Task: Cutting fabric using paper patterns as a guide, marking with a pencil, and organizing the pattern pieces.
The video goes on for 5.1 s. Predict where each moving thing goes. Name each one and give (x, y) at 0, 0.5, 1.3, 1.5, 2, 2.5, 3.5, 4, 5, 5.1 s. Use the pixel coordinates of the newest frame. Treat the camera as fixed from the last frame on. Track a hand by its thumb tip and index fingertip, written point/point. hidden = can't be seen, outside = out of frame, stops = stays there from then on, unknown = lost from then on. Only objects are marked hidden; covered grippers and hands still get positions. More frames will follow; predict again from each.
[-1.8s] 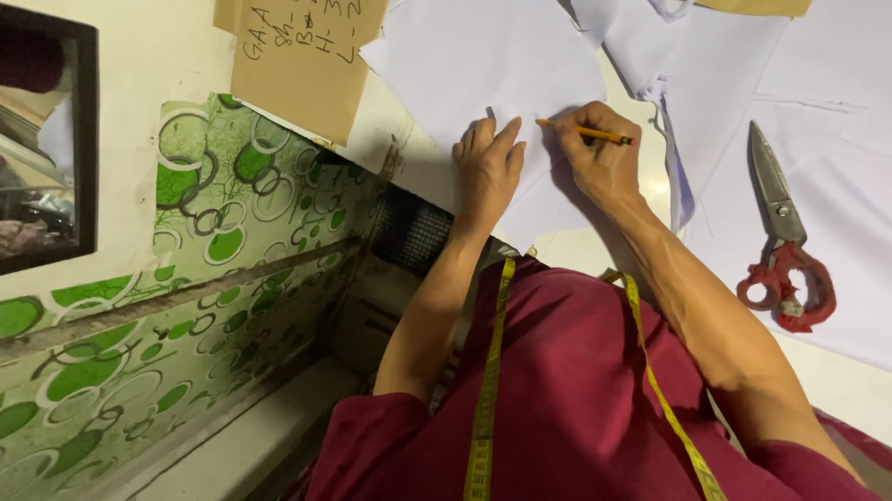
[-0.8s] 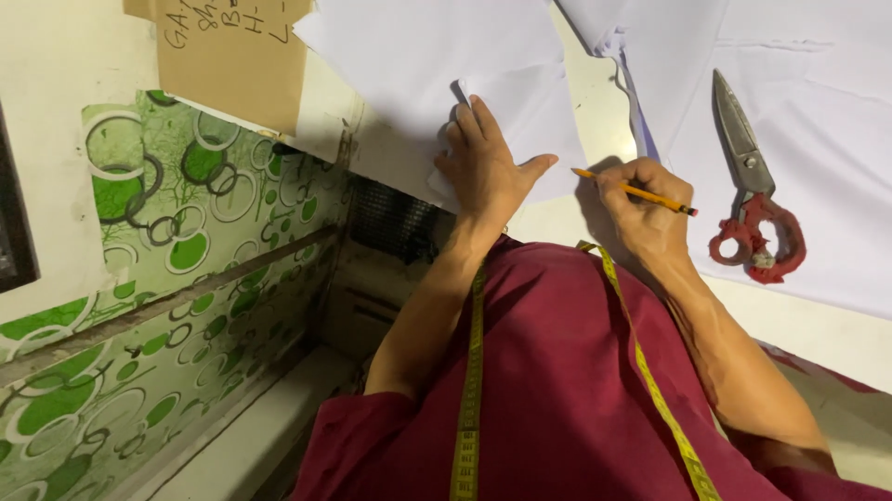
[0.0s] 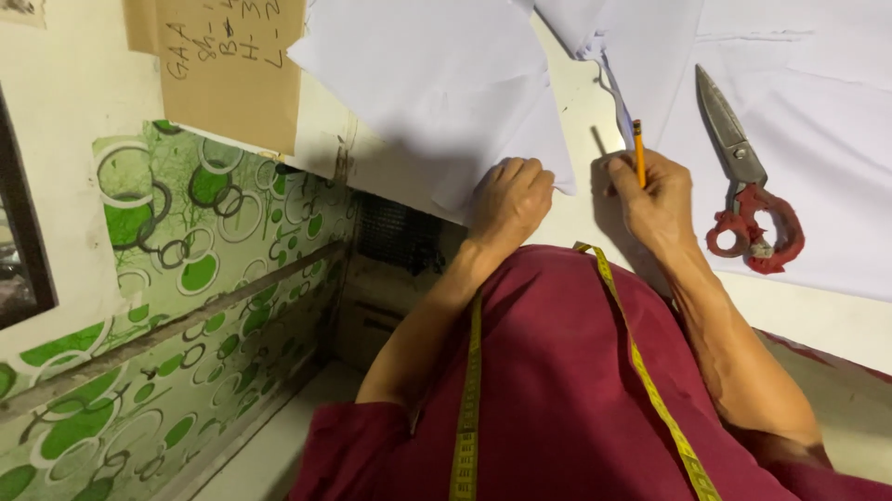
orange pencil: (640, 156) (575, 143) (563, 157) (561, 158) (558, 164) (570, 163) (576, 162) (590, 158) (589, 166) (589, 166)
left hand: (547, 194)/(546, 185) (529, 174)/(527, 165) (527, 178)/(534, 172) (527, 173)/(533, 171) (527, 179)/(528, 178) (536, 172)/(540, 175) (544, 182)/(546, 180) (545, 181)/(543, 173) (539, 179)/(534, 174) (539, 180)/(534, 175)
right hand: (611, 160)/(606, 179) (533, 166)/(540, 160) (538, 170)/(545, 182) (539, 169)/(546, 183) (538, 175)/(545, 187) (544, 179)/(548, 193) (556, 177)/(553, 191) (548, 181)/(553, 179) (557, 181)/(556, 183) (556, 180)/(556, 182)

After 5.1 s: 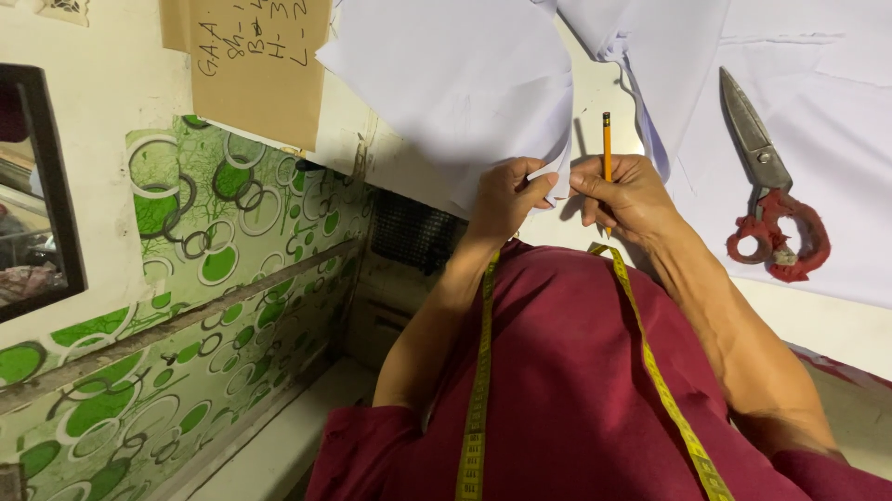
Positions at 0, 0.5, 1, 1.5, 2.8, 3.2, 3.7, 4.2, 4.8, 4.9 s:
orange pencil: (608, 167) (597, 158) (661, 151) (536, 107) (651, 186) (663, 206) (851, 21) (819, 56) stops
cut white fabric piece: (452, 84) (454, 83) (461, 84) (453, 77) (458, 95) (458, 95) (463, 91) (459, 81) (469, 106) (468, 103)
left hand: (556, 179)/(552, 174) (572, 189)/(555, 166) (472, 106)/(472, 104) (481, 124)/(471, 101) (562, 171)/(562, 129) (563, 173)/(559, 126) (560, 122)/(541, 134) (536, 204)/(546, 178) (525, 230)/(517, 170) (527, 233)/(504, 156)
right hand: (574, 180)/(573, 182) (562, 170)/(563, 179) (628, 143)/(617, 172) (511, 102)/(509, 106) (615, 176)/(617, 179) (630, 190)/(634, 195) (821, 46)/(854, 54) (632, 135)/(638, 123) (560, 177)/(568, 125) (540, 196)/(544, 129)

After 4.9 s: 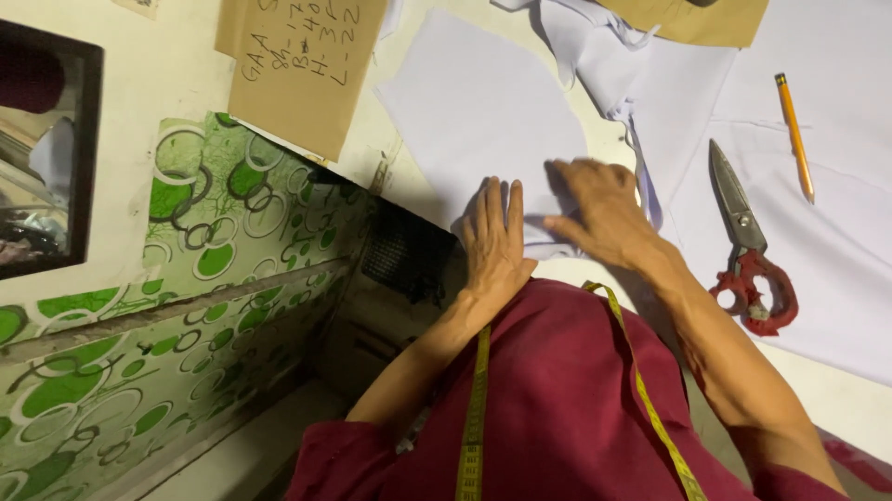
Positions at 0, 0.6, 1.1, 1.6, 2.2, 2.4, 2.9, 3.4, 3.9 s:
cut white fabric piece: (488, 136) (512, 188) (509, 165) (492, 160) (501, 125) (546, 264) (467, 440) outside outside
left hand: (526, 261)/(515, 186) (526, 255)/(538, 248) (476, 162)/(473, 134) (505, 226)/(522, 187) (501, 156)/(510, 138) (493, 274)/(480, 267) (512, 476)/(509, 464) outside (573, 448)/(583, 438)
right hand: (543, 225)/(554, 167) (619, 244)/(623, 199) (634, 267)/(644, 238) (586, 319)/(597, 300) (533, 355)/(550, 349) (537, 384)/(576, 378) (499, 459)/(520, 455) outside outside

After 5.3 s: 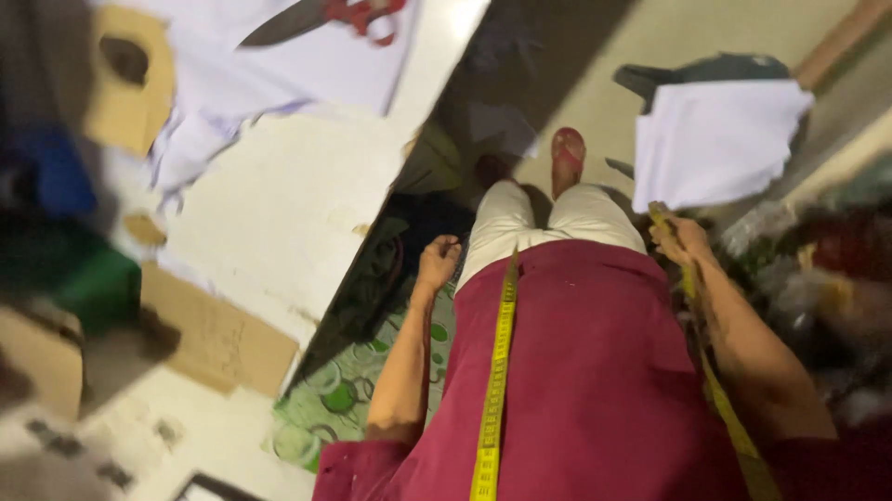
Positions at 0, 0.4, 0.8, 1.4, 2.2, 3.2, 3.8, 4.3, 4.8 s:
dark metal ring weight: (124, 58) (124, 58) (124, 58) (124, 58) outside (65, 22) stops
large creased tan paper pattern: (125, 79) (125, 79) (125, 79) (125, 79) (16, 144) (154, 99) (158, 106) (157, 122) (137, 106)
brown envelope with handwritten measurements: (220, 331) (220, 331) (220, 331) (220, 331) (220, 331) (206, 334) (207, 291) (214, 280) (224, 278)
left hand: (458, 245)/(460, 241) (440, 260)/(442, 255) (256, 235)/(264, 215) (156, 187)/(147, 186) (46, 183)/(44, 187) (224, 292)/(196, 321) (223, 302)/(218, 312) (227, 348)/(230, 348) (240, 249)/(235, 255)
right hand: (651, 232)/(656, 231) (602, 133)/(596, 124) (331, 85)/(323, 66) (128, 89)/(80, 54) (119, 14)/outside (144, 92)/(136, 75) (140, 84)/(131, 70) (150, 90)/(152, 82) (129, 64)/(135, 52)

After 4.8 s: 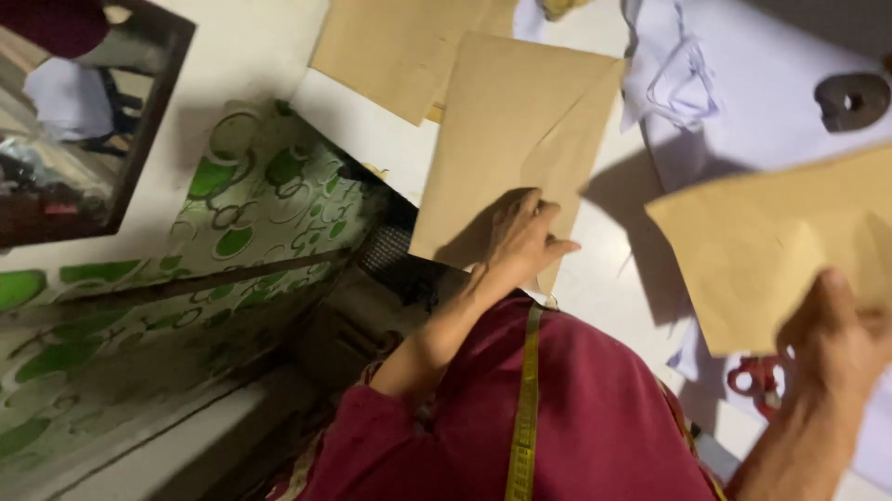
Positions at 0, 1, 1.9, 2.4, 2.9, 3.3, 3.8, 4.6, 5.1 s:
large creased tan paper pattern: (780, 248) (769, 209) (769, 209) (769, 209) (769, 209) (769, 209) (772, 198) (602, 181) (570, 154)
brown envelope with handwritten measurements: (513, 160) (531, 162) (545, 161) (554, 158) (549, 170) (564, 173) (565, 173) (550, 177) (548, 170)
small curved tan paper pattern: hidden hidden hidden (542, 191) (612, 149) (881, 176) (871, 202) stops
left hand: (571, 237)/(554, 208) (579, 193)/(560, 154) (536, 156)/(538, 148) (494, 145)/(494, 149) (489, 152)/(487, 152) (510, 149)/(503, 158) (512, 150)/(509, 159) (508, 162)/(506, 161) (507, 156)/(505, 152)
right hand: (826, 271)/(834, 282) (562, 269)/(569, 236) (576, 233)/(582, 212) (562, 202)/(577, 176) (652, 192)/(663, 193) outside (737, 286)/(724, 246) (537, 240)/(526, 227) (524, 230)/(521, 212)

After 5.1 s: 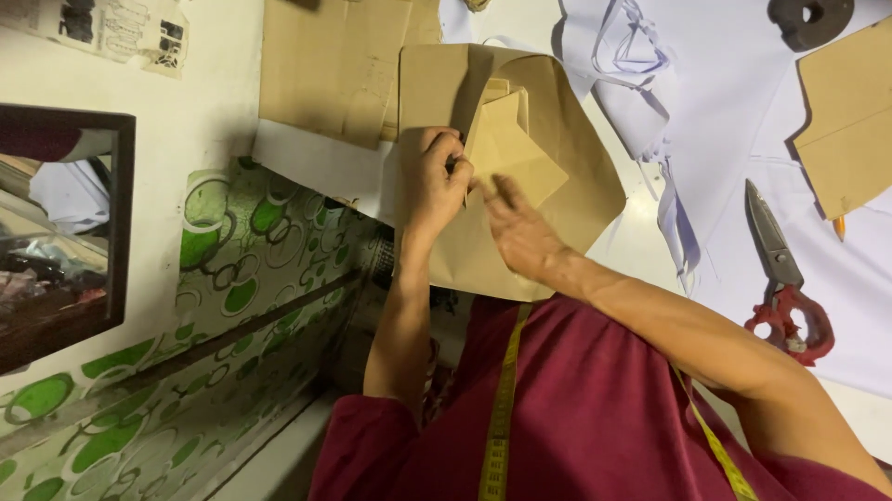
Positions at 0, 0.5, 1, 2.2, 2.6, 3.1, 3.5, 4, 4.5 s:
large creased tan paper pattern: (513, 156) (544, 163) (561, 150) (529, 153) (486, 148) hidden hidden hidden hidden
brown envelope with handwritten measurements: (499, 174) (495, 179) (488, 175) (489, 178) (486, 161) (495, 160) (496, 161) (474, 152) (305, 59)
left hand: (461, 167)/(457, 164) (456, 165)/(454, 163) (451, 167)/(451, 168) (454, 164)/(450, 163) (449, 163)/(446, 162) (484, 226)/(464, 169) (484, 277)/(504, 231) (433, 243)/(433, 220) (228, 214)/(209, 161)
right hand: (498, 233)/(493, 214) (560, 195)/(577, 190) (619, 171)/(622, 187) (536, 208)/(551, 212) (474, 230)/(469, 234) (568, 186)/(585, 156) (592, 186)/(598, 170) (501, 220)/(495, 196) (630, 172)/(647, 144)

